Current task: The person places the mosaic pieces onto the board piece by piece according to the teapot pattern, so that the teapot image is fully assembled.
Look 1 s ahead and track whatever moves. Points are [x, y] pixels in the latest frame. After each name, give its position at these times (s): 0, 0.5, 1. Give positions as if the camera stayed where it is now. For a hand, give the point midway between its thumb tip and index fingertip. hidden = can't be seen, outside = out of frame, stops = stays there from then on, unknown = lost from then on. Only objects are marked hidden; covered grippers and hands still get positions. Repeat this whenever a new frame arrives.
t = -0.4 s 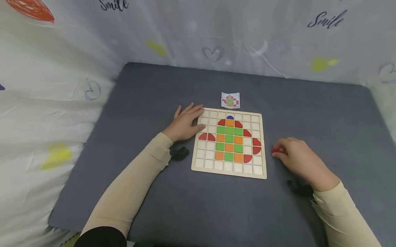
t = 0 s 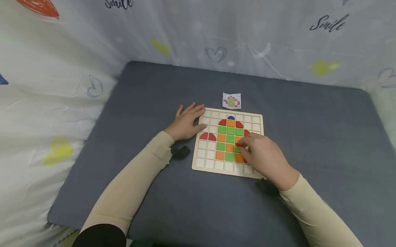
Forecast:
red quarter-circle mosaic piece: [239, 145] [210, 143] hidden
right hand: [238, 148] [211, 146] unknown

